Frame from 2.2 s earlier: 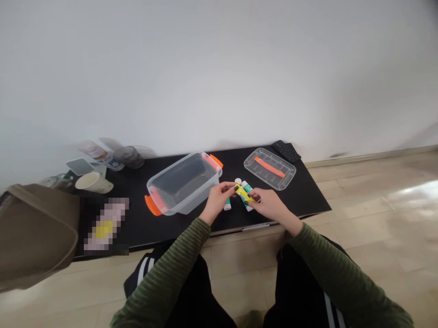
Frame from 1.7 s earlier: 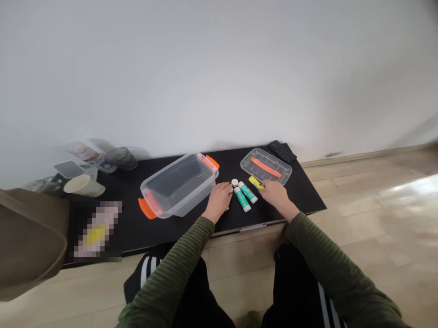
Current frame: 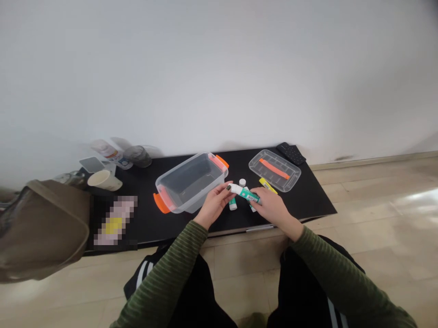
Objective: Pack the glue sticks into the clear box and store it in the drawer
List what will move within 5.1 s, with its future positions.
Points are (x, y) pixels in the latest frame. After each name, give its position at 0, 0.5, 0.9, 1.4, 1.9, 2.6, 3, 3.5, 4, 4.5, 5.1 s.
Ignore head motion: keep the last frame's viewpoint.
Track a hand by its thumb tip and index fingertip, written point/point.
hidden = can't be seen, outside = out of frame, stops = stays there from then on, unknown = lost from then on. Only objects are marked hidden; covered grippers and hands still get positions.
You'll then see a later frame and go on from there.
green and white glue stick: (249, 195) (249, 196) (249, 198) (258, 192) (264, 186) (258, 189) stops
green and white glue stick: (252, 206) (252, 206) (252, 206) (252, 206) (252, 206) (249, 194) (247, 196) (248, 193) (251, 195) (249, 202) (244, 200)
white glue stick cap: (235, 189) (237, 192) (239, 191) (248, 185) (256, 182) (253, 188) stops
white glue stick cap: (242, 182) (242, 182) (242, 182) hidden hidden (241, 184) (237, 185) (237, 185) (239, 188) (237, 191) (240, 182)
left hand: (231, 188)/(232, 183) (236, 191)/(236, 186) (237, 191)/(239, 185) (243, 187)/(246, 180) (237, 187)/(246, 181) (237, 187)/(242, 181) (237, 185)/(236, 181) (233, 183)/(235, 182) (238, 187)/(238, 183) (237, 190)/(239, 186) (172, 189)/(160, 174)
right hand: (252, 201)/(249, 194) (253, 201)/(249, 194) (252, 205)/(248, 199) (259, 199)/(259, 196) (263, 194)/(265, 190) (249, 200)/(252, 196) (248, 201)/(253, 198) (249, 200)/(251, 194) (250, 201)/(249, 195) (246, 205)/(243, 203) (245, 192)/(248, 199)

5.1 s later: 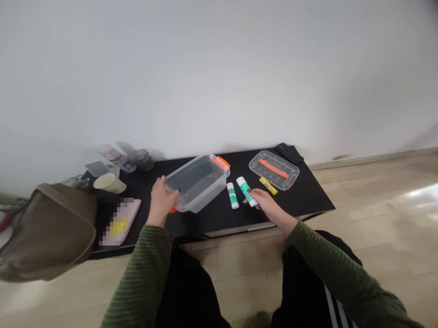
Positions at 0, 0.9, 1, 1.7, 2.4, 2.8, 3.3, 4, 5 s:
green and white glue stick: (246, 191) (229, 190) (211, 197) (205, 217) (206, 220) (208, 219) stops
green and white glue stick: (233, 196) (233, 196) (233, 196) (233, 196) (233, 196) (254, 200) (239, 199) (205, 198) (209, 216)
white glue stick cap: (241, 181) (225, 178) (202, 188) (201, 200) (200, 212) (202, 210) stops
clear plastic box with orange latches: (196, 183) (215, 198) (218, 199) (220, 198) stops
left hand: (175, 189)/(164, 175) (192, 210)/(182, 193) (196, 211)/(186, 194) (195, 214)/(188, 193) (196, 212)/(188, 192) (195, 212)/(187, 192) (196, 211)/(188, 191) stops
right hand: (246, 191)/(249, 197) (230, 197)/(232, 193) (213, 205)/(215, 199) (208, 223)/(213, 216) (261, 182)/(255, 181) (259, 191)/(260, 193) (250, 193)/(257, 192) (221, 198)/(226, 194) (256, 177)/(255, 172)

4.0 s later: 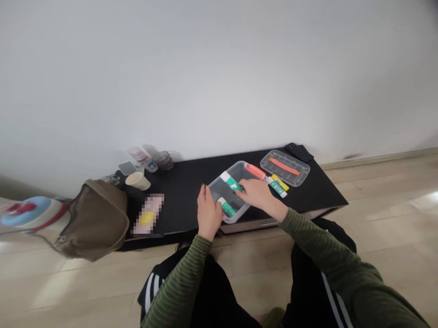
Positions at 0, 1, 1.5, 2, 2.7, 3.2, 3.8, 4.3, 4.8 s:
yellow glue stick: (280, 182) (280, 182) (280, 182) (280, 182) (280, 182) (280, 182) (280, 182) (278, 182) (244, 181)
green and white glue stick: (277, 188) (277, 188) (272, 195) (271, 191) (229, 193) (232, 199) (236, 198) (238, 196) (240, 197)
green and white glue stick: (231, 183) (232, 202) (233, 202) (231, 203) (228, 204) (227, 205) (231, 203) stops
white glue stick cap: (270, 180) hidden hidden hidden (223, 187) (228, 193) (230, 192) (231, 191) (236, 190)
left hand: (216, 202)/(208, 186) (216, 202)/(209, 185) (216, 202)/(209, 185) (216, 202)/(208, 185) (216, 202)/(209, 185) (217, 202)/(210, 184) (218, 200)/(210, 184) (218, 200)/(211, 182) (222, 196)/(219, 178)
right hand: (237, 192)/(241, 189) (269, 173)/(268, 168) (269, 192)/(272, 189) (268, 189)/(272, 190) (233, 196)/(237, 192) (242, 200)/(238, 197) (278, 175)/(277, 175) (278, 185)/(281, 185) (249, 185)/(252, 183)

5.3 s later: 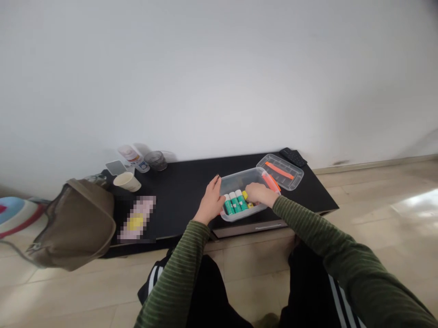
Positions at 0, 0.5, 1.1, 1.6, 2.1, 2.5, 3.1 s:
yellow glue stick: (248, 199) (265, 193) stops
green and white glue stick: (235, 203) (241, 197) (241, 197) (241, 197) (241, 197) hidden hidden
clear lid with orange handle: (280, 171) (280, 171) (283, 163) (278, 165) (255, 184) stops
left hand: (222, 196)/(223, 178) (221, 196)/(223, 177) (222, 194)/(225, 175) (223, 185)/(220, 176) (225, 183)/(222, 178) (226, 188)/(224, 179) (231, 189)/(229, 186)
right hand: (251, 200)/(250, 198) (284, 183)/(284, 182) (298, 174)/(296, 171) (313, 155)/(307, 159) (272, 162)/(270, 167) (268, 162)/(267, 170) (270, 177)/(270, 180)

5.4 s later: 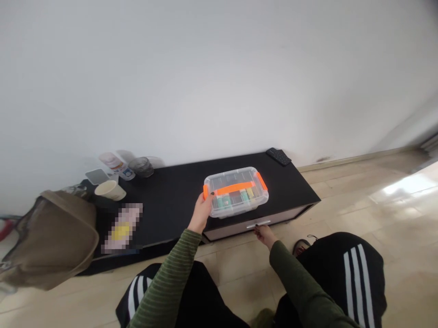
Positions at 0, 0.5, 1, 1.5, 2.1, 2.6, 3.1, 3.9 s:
yellow glue stick: (250, 193) (250, 193) (250, 193) (266, 234) (267, 251) (255, 250) (254, 249) hidden
clear plastic box with orange latches: (236, 195) (236, 195) (236, 195) (249, 237) (251, 259) (242, 249) (239, 250) hidden
clear lid with orange handle: (235, 189) (235, 189) (235, 189) (254, 233) (251, 255) (242, 246) (239, 246) hidden
light gray drawer: (259, 225) (265, 243) (276, 272) (276, 272) (276, 272) (276, 272) (272, 271) (262, 231)
left hand: (216, 193)/(215, 194) (210, 200)/(210, 199) (209, 205)/(208, 203) (222, 228)/(220, 219) (224, 261)/(221, 250) (225, 250)/(224, 241) (244, 282)/(246, 260) (235, 254)/(238, 241)
right hand: (255, 224)/(255, 226) (261, 247)/(264, 246) unknown

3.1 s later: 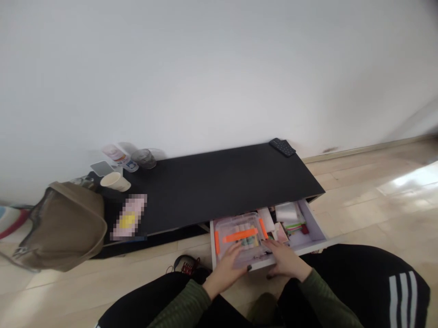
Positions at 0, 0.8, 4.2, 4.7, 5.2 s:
yellow glue stick: (255, 239) hidden hidden (286, 238) (254, 201)
clear plastic box with orange latches: (240, 240) hidden hidden (278, 242) (250, 195)
clear lid with orange handle: (240, 235) hidden hidden (277, 238) (249, 190)
light gray drawer: (272, 261) (263, 222) (271, 264) (265, 239) (259, 216)
left hand: (245, 269)/(247, 248) (236, 242)/(239, 230) (270, 304)/(269, 297) (265, 259)/(270, 251) (215, 211)/(218, 211)
right hand: (271, 270)/(261, 240) (263, 225)/(261, 227) unknown

